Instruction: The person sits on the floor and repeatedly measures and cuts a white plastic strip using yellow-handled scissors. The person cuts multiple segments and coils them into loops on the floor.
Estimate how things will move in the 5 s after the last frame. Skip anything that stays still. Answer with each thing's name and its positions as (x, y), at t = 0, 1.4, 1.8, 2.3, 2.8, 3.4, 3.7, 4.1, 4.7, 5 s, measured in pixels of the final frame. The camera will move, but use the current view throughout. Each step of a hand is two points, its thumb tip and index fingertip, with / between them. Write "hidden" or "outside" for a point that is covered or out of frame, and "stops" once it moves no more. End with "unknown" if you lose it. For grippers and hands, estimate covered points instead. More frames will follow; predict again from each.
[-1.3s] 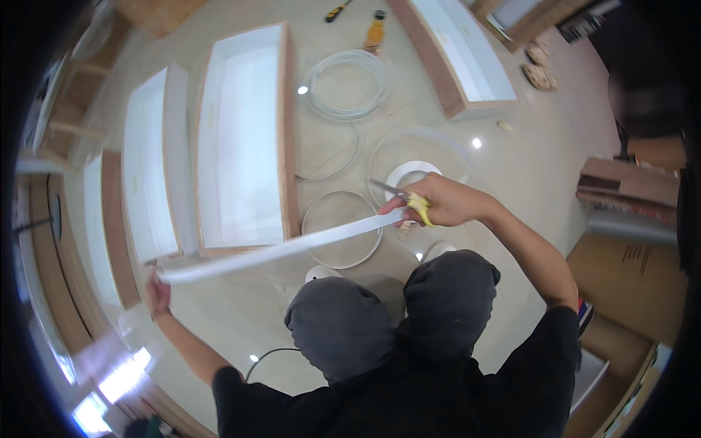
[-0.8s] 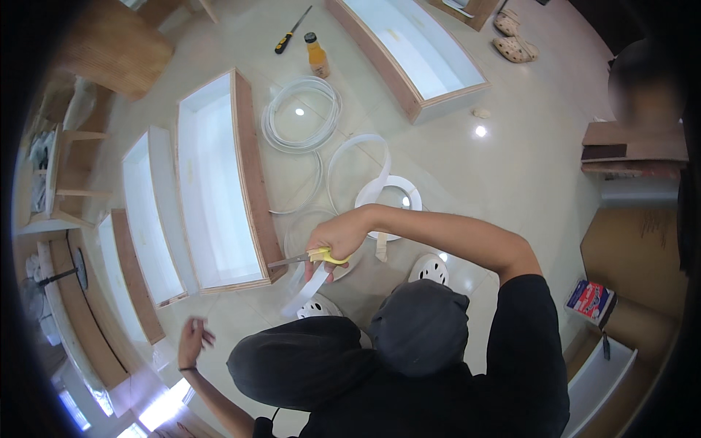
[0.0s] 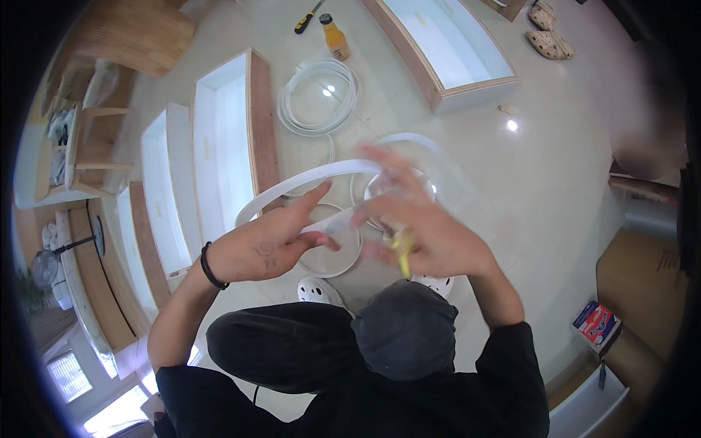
yellow-handled scissors: (402, 245) (418, 222) (435, 259) (381, 228) (378, 232) (380, 236) (384, 233) (384, 230) (384, 240) (388, 236)
white plastic strip segment: (290, 184) (324, 185) (332, 187) (297, 240) (313, 240) (322, 242) (324, 241) (324, 243) (325, 252) (329, 250)
long white plastic strip: (411, 139) (364, 98) (365, 96) (348, 105) (372, 110) (372, 116) (373, 117) (370, 118) (377, 125) (372, 127)
left hand: (315, 228)/(329, 197) (347, 189)/(355, 187) (334, 197)/(345, 194) (306, 244)/(320, 237) (323, 248)/(337, 243) (330, 251)/(345, 246) (330, 252)/(347, 246) (331, 251)/(349, 245) (334, 260)/(352, 257) (335, 261)/(354, 255)
right hand: (378, 225)/(383, 190) (403, 244)/(396, 211) (426, 273)/(418, 247) (388, 248)/(370, 219) (375, 266)/(362, 226) (375, 269)/(364, 236) (382, 258)/(370, 237) (376, 254)/(375, 236) (376, 272)/(377, 247) (373, 263)/(386, 244)

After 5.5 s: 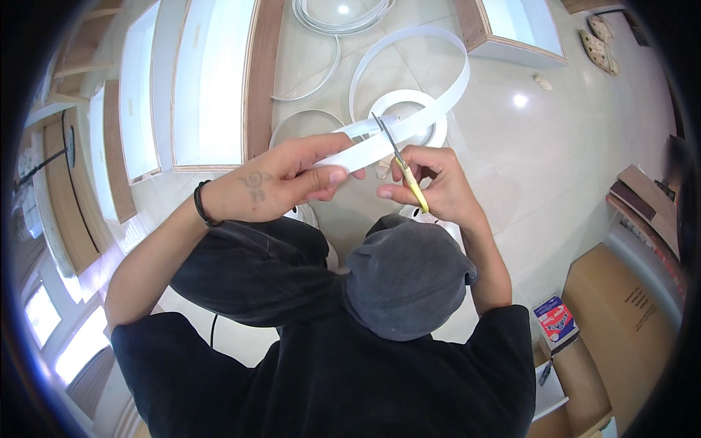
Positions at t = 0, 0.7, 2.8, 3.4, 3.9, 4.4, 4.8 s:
yellow-handled scissors: (402, 165) (445, 154) (491, 134) (473, 124) (458, 111) (559, 136) (591, 101)
white plastic strip segment: (345, 159) (347, 124) hidden outside outside outside outside
long white plastic strip: (444, 35) (427, 121) (454, 95) (439, 86) (418, 77) (479, 56) (642, 149)
curled white plastic strip segment: hidden hidden hidden (298, 19) (291, 38) (291, 14) (291, 14)
left hand: (351, 172)/(366, 172) (339, 141)/(359, 136) unknown
right hand: (379, 194)/(402, 185) (418, 161)/(424, 150) (476, 141)/(485, 117) (459, 129)/(464, 104) (446, 121)/(455, 95) (521, 99)/(552, 90) (572, 76)/(577, 59)

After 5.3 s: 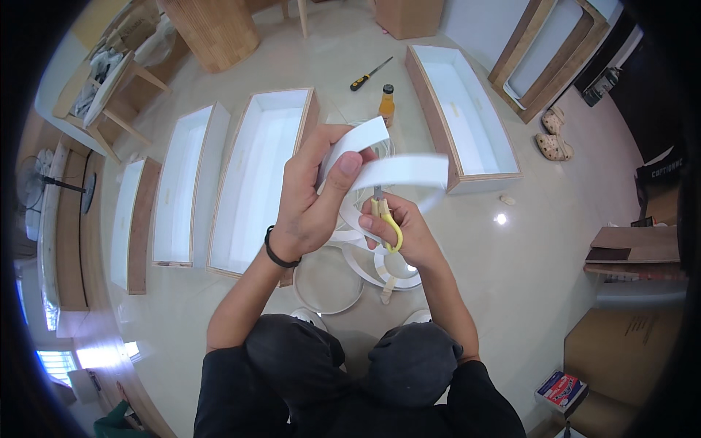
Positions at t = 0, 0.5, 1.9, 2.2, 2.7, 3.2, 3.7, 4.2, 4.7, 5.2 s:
yellow-handled scissors: (382, 214) (479, 195) (470, 222) (472, 232) (473, 249) (455, 271) (456, 234) (409, 262) (403, 254) (415, 288)
white plastic strip segment: (359, 142) (372, 158) (398, 217) (398, 219) (402, 225) (405, 224) (396, 198) (331, 210) (389, 175) (374, 215)
long white plastic strip: (411, 172) (414, 231) (486, 241) (485, 253) (490, 267) (496, 268) (389, 256) (417, 226) (437, 222) (430, 234)
left hand: (356, 155)/(360, 142) (380, 176)/(372, 149) (392, 205)/(403, 228) (389, 213)/(401, 233) (392, 219)/(403, 240) (400, 217)/(413, 233) (389, 188)/(395, 210) (318, 96)/(326, 112) (346, 74)/(356, 82) (321, 92)/(329, 97)
right hand: (360, 219)/(363, 218) (435, 192)/(456, 163) (410, 220)/(440, 190) (405, 229)/(445, 196) (402, 236)/(447, 207) (407, 231)/(439, 220) (398, 220)/(432, 195) (385, 272)/(391, 245) (380, 243)/(407, 225) (385, 288)/(397, 269)

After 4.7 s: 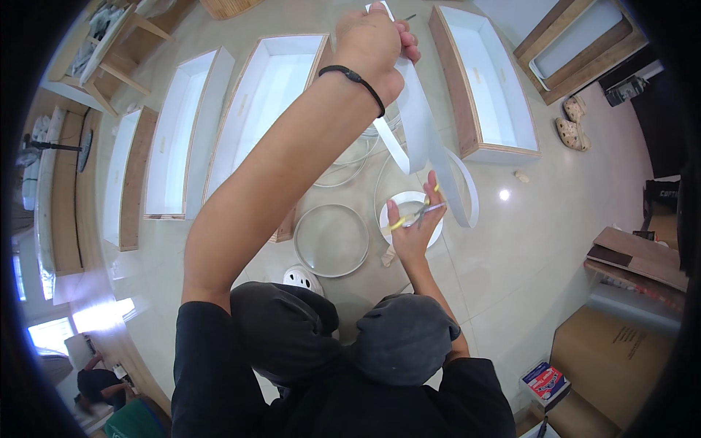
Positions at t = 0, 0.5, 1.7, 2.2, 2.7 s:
yellow-handled scissors: (414, 217) (424, 256) (420, 243) (420, 247) (421, 239)
white plastic strip segment: (414, 126) (391, 170) (340, 172) (334, 160) (328, 157)
long white plastic strip: (462, 186) (451, 198) (447, 160) (456, 173) (449, 166)
left hand: (376, 10)/(387, 20) (345, 26)/(352, 34) (272, 34)/(277, 41) (253, 17)/(259, 25) (249, 21)/(256, 25)
right hand: (391, 202)/(422, 186) (391, 252)/(407, 232) (410, 249)/(422, 229) (407, 256)/(420, 240) (424, 243)/(428, 235)

